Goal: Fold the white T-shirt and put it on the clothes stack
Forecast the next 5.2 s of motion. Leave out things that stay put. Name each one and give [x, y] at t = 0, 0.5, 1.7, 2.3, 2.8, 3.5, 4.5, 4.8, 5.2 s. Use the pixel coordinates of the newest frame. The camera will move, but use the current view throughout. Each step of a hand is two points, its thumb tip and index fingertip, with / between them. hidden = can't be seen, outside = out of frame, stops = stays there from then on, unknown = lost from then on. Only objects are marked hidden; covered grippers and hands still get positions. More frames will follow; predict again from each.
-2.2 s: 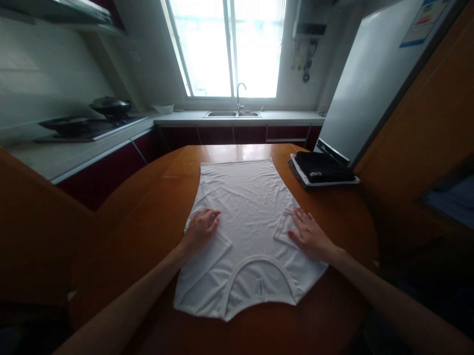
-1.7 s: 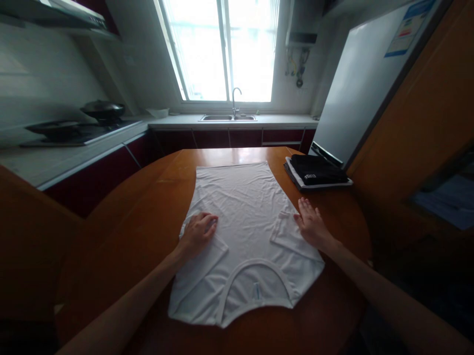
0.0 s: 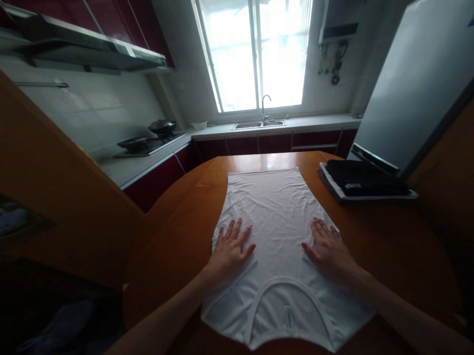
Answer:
white T-shirt: [274, 245] [275, 245] [275, 242] [276, 239] [278, 241] [277, 242] [274, 215] [272, 208] [272, 208]
left hand: [253, 245]/[251, 226] [255, 248]/[253, 228] [261, 253]/[260, 232] [262, 295]/[270, 261] [241, 351]/[259, 317] [207, 320]/[224, 319] [221, 227]/[221, 227] [226, 213]/[225, 213] [226, 210]/[225, 209]
right hand: [304, 243]/[310, 223] [305, 242]/[310, 225] [305, 241]/[310, 224] [309, 269]/[307, 240] [349, 342]/[322, 303] [374, 307]/[361, 310] [323, 215]/[322, 215] [317, 202]/[316, 201] [317, 201]/[316, 201]

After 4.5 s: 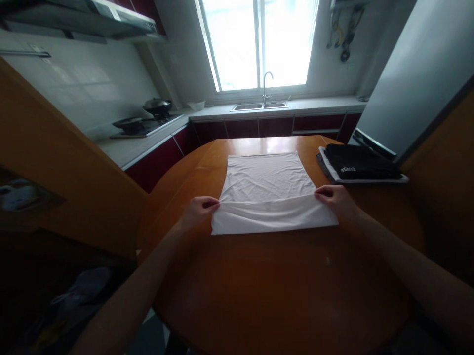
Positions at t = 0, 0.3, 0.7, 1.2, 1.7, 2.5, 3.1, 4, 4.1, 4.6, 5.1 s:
white T-shirt: [270, 195] [268, 189] [268, 190] [269, 189] [268, 190] [268, 187] [266, 186] [267, 187] [267, 186] [267, 187] [266, 219]
left hand: [221, 205]/[220, 206] [224, 193]/[223, 193] [224, 190]/[224, 190] [229, 193]/[231, 187] [224, 194]/[223, 196] [224, 185]/[222, 186] [226, 186]/[225, 188] [213, 218]/[212, 211] [210, 222]/[215, 215] [214, 217]/[217, 218] [195, 264]/[200, 263]
right hand: [315, 196]/[314, 196] [311, 184]/[311, 184] [311, 184]/[310, 183] [313, 183]/[311, 180] [313, 187]/[315, 190] [311, 177]/[314, 177] [308, 178]/[311, 179] [320, 205]/[321, 207] [323, 216]/[321, 216] [327, 209]/[323, 212] [342, 253]/[342, 259]

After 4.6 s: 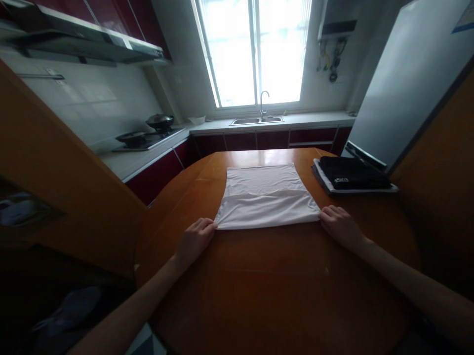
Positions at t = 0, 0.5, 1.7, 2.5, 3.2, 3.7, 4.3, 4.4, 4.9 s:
white T-shirt: [266, 198] [265, 229] stops
left hand: [214, 229]/[217, 229] [195, 277]/[200, 276] [216, 215]/[214, 219] [241, 235]/[243, 219] [263, 251]/[265, 229] [225, 251]/[227, 232] [248, 235]/[250, 218] [246, 235]/[248, 218] [214, 277]/[225, 249]
right hand: [325, 219]/[321, 222] [340, 263]/[341, 269] [309, 207]/[311, 212] [289, 222]/[284, 209] [278, 242]/[276, 218] [308, 234]/[309, 214] [289, 229]/[290, 210] [293, 229]/[294, 211] [321, 262]/[308, 235]

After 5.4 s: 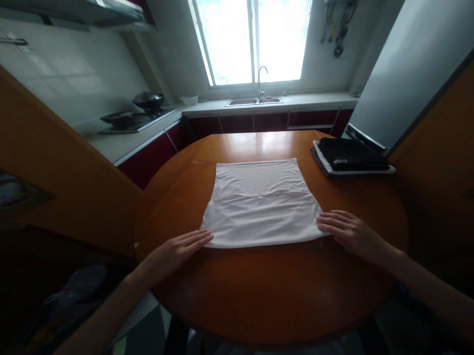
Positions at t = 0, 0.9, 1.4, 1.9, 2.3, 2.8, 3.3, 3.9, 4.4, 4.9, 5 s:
white T-shirt: [261, 205] [264, 229] [262, 210] stops
left hand: [194, 247]/[214, 240] [177, 242]/[183, 236] [211, 193]/[208, 196] [214, 191]/[210, 195] [218, 186]/[215, 180] [260, 196]/[257, 185] [259, 196]/[257, 185] [240, 197]/[237, 187] [237, 220]/[239, 205] [207, 231]/[209, 208] [209, 240]/[217, 218]
right hand: [331, 232]/[315, 230] [361, 226]/[355, 223] [307, 182]/[308, 185] [303, 180]/[304, 183] [298, 178]/[299, 173] [265, 196]/[267, 183] [304, 175]/[311, 168] [280, 194]/[283, 183] [277, 201]/[275, 189] [313, 208]/[307, 193] [313, 221]/[304, 203]

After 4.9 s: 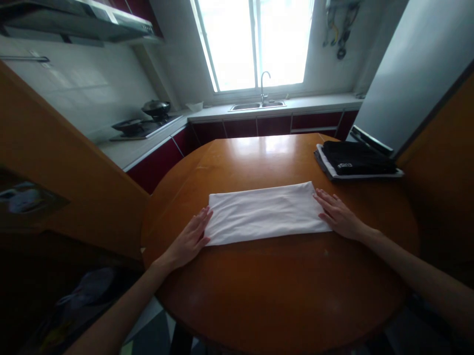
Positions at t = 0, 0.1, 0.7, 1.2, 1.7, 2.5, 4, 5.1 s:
left hand: [211, 237]/[213, 214] [212, 246]/[220, 224] [207, 239]/[226, 233] [204, 234]/[214, 231] [198, 193]/[199, 184] [227, 195]/[227, 187] [230, 193]/[228, 187] [215, 208]/[209, 209]
right hand: [318, 215]/[311, 198] [318, 228]/[308, 209] [328, 223]/[317, 224] [327, 221]/[319, 221] [321, 178]/[322, 181] [286, 185]/[287, 176] [275, 200]/[276, 189] [271, 206]/[267, 198]

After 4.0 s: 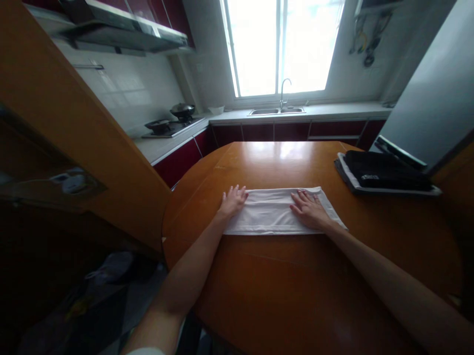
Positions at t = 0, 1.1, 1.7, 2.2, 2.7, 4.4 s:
left hand: [246, 193]/[244, 187] [231, 206]/[225, 207] [225, 211]/[224, 212] [229, 208]/[221, 212] [225, 204]/[223, 207] [280, 214]/[276, 199]
right hand: [291, 205]/[292, 194] [287, 210]/[283, 201] [285, 215]/[279, 208] [284, 215]/[278, 208] [285, 215]/[278, 207] [319, 200]/[326, 203]

